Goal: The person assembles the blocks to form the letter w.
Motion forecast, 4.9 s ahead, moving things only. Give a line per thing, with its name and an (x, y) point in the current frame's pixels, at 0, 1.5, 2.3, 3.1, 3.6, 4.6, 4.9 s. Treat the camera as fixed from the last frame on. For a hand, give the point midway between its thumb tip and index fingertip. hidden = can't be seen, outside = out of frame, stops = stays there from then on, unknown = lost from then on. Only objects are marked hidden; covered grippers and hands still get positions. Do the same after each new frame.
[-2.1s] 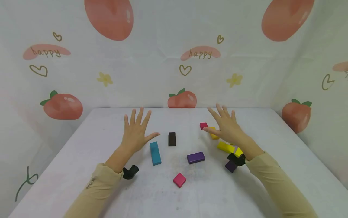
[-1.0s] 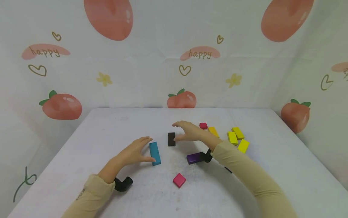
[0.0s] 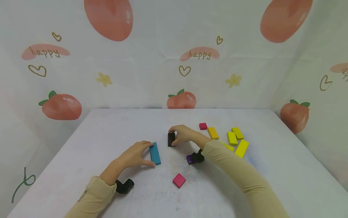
dark brown block: (171, 139) (161, 134) (150, 134) stops
right hand: (168, 139) (158, 135) (147, 135) (146, 138) (146, 138) (173, 148) (175, 160)

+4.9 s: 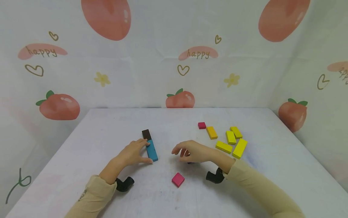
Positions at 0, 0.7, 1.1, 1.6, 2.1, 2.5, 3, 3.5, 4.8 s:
pink square block: (178, 179) (178, 180) (178, 180) (176, 176) (172, 171) (170, 169) (167, 166) (164, 163) (162, 163)
right hand: (174, 159) (175, 179) (176, 181) (175, 178) (171, 173) (169, 171) (165, 168) (163, 165) (161, 165)

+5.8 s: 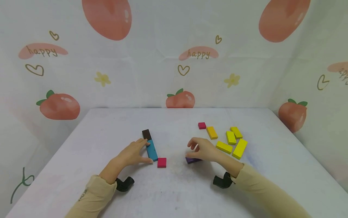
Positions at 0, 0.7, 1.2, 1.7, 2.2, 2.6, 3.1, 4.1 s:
purple rectangular block: (193, 160) (194, 157) (193, 156) (193, 154) (191, 150) (188, 148) (184, 149) (176, 151)
right hand: (186, 153) (190, 157) (188, 159) (189, 155) (189, 150) (186, 149) (181, 149) (173, 151)

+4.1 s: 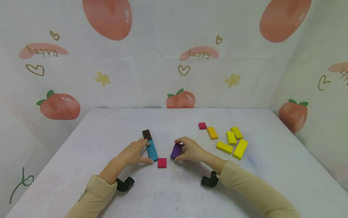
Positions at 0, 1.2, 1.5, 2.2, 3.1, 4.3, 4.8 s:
right hand: (173, 151) (168, 153) (168, 153) (168, 154) (183, 143) (209, 133) (209, 133)

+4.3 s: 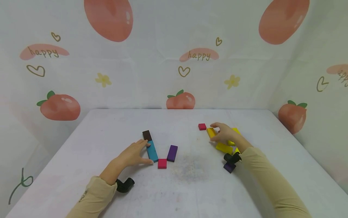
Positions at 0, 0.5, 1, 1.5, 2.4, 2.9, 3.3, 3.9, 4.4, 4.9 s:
orange-yellow block: (212, 133) (212, 134) (212, 134) (210, 133) (199, 136) (193, 138) (188, 139) (183, 140) (179, 140) (177, 138)
right hand: (209, 133) (209, 134) (209, 133) (207, 133) (196, 136) (190, 139) (185, 139) (179, 140) (175, 140) (173, 139)

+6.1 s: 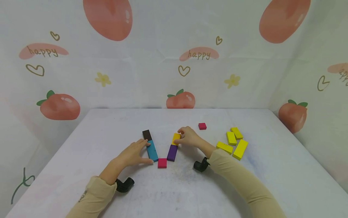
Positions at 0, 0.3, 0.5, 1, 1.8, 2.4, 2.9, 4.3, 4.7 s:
right hand: (174, 138) (176, 138) (176, 139) (176, 139) (188, 130) (202, 125) (202, 126) (202, 127) (200, 128)

